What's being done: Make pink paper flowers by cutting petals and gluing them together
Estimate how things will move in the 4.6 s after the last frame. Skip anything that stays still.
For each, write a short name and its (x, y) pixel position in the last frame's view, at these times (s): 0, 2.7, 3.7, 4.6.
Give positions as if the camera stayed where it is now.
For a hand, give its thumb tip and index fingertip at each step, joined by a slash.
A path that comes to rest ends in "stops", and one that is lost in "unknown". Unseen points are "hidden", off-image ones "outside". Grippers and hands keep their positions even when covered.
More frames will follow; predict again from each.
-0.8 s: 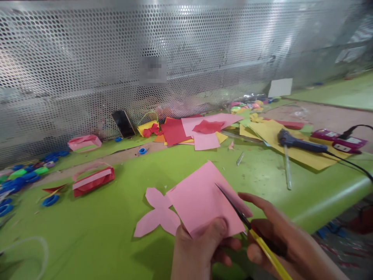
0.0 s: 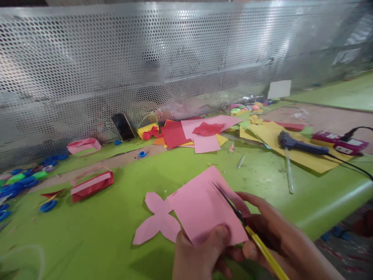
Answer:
yellow and red handled scissors: (245, 223) (257, 179) (280, 172) (277, 168)
pink paper square: (206, 207) hidden (160, 151) (160, 151)
pink paper strip: hidden (249, 158) (230, 160) (198, 171)
right hand: (236, 224)/(232, 197) (244, 185)/(245, 158) (280, 178)/(278, 175) (208, 172)/(212, 176)

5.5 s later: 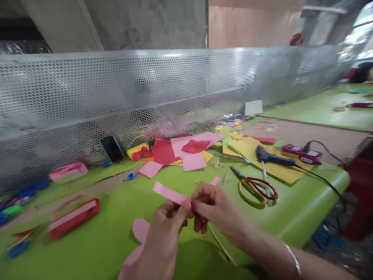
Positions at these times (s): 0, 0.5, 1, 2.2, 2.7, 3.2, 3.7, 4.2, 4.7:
yellow and red handled scissors: (249, 186) (219, 177) (194, 170) (173, 211) (173, 210) (173, 209) (172, 210) (166, 205) (171, 213)
pink paper strip: (172, 194) (145, 200) (128, 201) (131, 206) (131, 204) (132, 203) (131, 204) (147, 207) (136, 204)
left hand: (184, 198)/(184, 205) (155, 206)/(161, 204) (143, 202)/(143, 202) (150, 205)/(151, 204) (151, 203)/(151, 203) (150, 204)/(151, 203) (149, 204)/(151, 206) (163, 209)/(164, 211) (154, 206)/(155, 204)

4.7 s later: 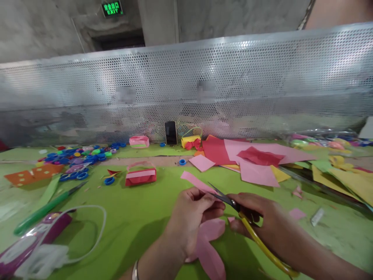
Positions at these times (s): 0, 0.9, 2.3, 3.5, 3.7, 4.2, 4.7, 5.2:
yellow and red handled scissors: (242, 215) (243, 215) (259, 186) (238, 211) (236, 217) stops
pink paper strip: (200, 184) (201, 185) (244, 216) (224, 213) (223, 215) (227, 216) (229, 218) (230, 220)
left hand: (215, 196)/(220, 194) (215, 196)/(220, 196) (241, 228)/(233, 255) (214, 189)/(215, 193) (212, 190)/(213, 194) (210, 191)/(216, 193) (213, 191)/(219, 199) (213, 191)/(219, 201)
right hand: (227, 220)/(226, 216) (230, 220)/(229, 215) (238, 190)/(239, 180) (224, 227)/(232, 231) (222, 230)/(216, 218) (242, 234)/(219, 210) (236, 222)/(220, 210) (240, 221)/(223, 213)

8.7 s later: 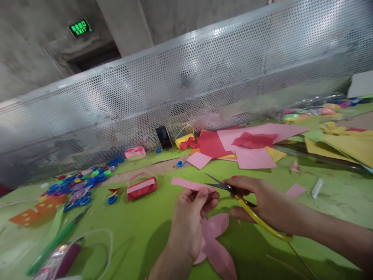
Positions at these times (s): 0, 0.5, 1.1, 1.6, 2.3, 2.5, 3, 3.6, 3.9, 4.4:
right hand: (227, 210)/(223, 194) (227, 211)/(225, 202) (229, 213)/(229, 207) (228, 214)/(226, 204) (228, 209)/(228, 204) (229, 210)/(230, 206) (228, 211)/(232, 208) (236, 207)/(236, 215) (233, 204)/(237, 214) (233, 207)/(230, 207)

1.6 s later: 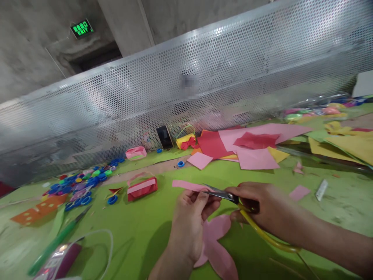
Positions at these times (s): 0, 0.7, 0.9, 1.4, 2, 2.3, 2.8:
right hand: (230, 215)/(227, 205) (230, 211)/(230, 205) (231, 211)/(232, 207) (230, 212)/(234, 209) (238, 209)/(238, 216) (235, 205)/(239, 215) (235, 209)/(231, 208)

